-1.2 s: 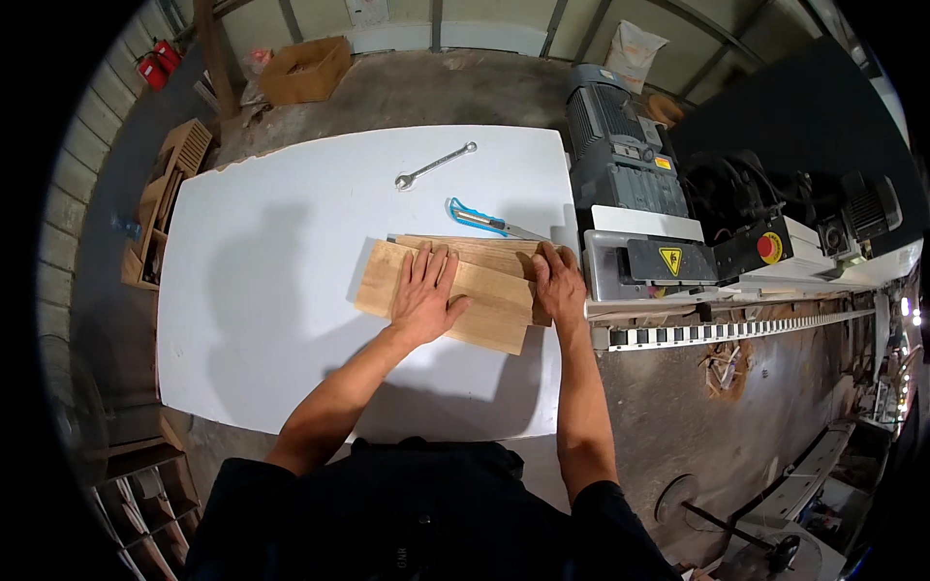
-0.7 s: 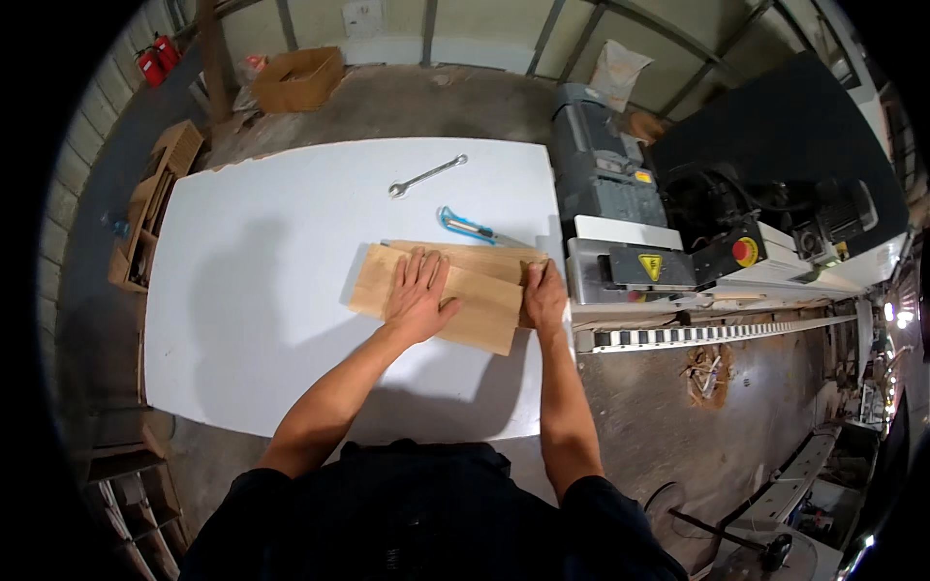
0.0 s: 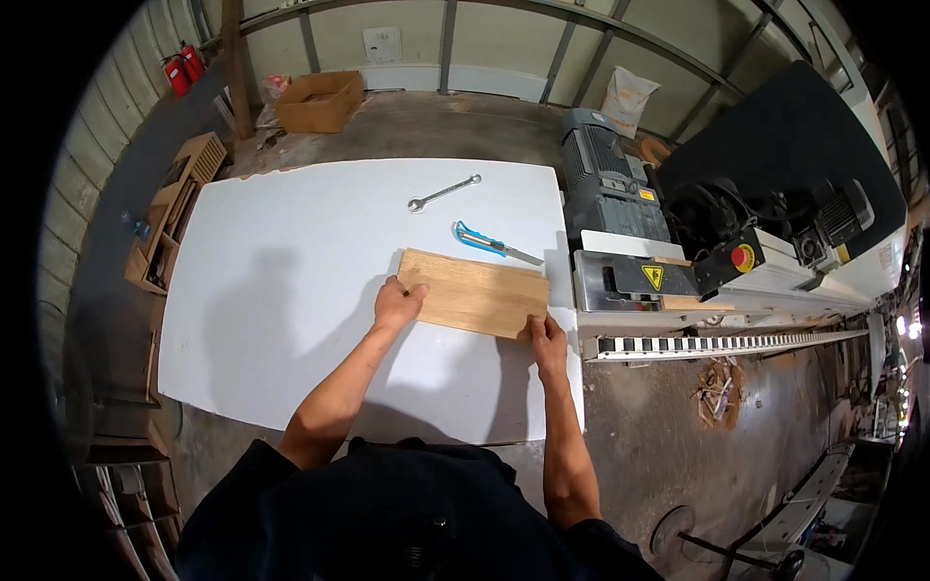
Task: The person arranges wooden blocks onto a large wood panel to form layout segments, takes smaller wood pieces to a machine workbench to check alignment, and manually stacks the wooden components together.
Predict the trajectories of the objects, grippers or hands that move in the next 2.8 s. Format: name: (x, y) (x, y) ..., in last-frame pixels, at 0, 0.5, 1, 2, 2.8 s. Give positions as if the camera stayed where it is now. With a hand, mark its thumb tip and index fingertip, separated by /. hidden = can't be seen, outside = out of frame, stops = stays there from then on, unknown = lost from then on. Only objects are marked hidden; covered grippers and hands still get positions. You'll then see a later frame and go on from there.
stack of wooden boards: (472, 295) (468, 335) (473, 334) (465, 334) (453, 329)
light wooden board: hidden (642, 282) (611, 280) (464, 338) (457, 325)
left hand: (425, 288)/(406, 285) (416, 336)/(401, 323) (450, 333)/(434, 299) (427, 331)/(393, 295) (400, 312)/(398, 298)
right hand: (538, 316)/(538, 311) (554, 337)/(552, 332) (584, 291)/(576, 289) (484, 338)/(525, 313) (514, 317)/(523, 312)

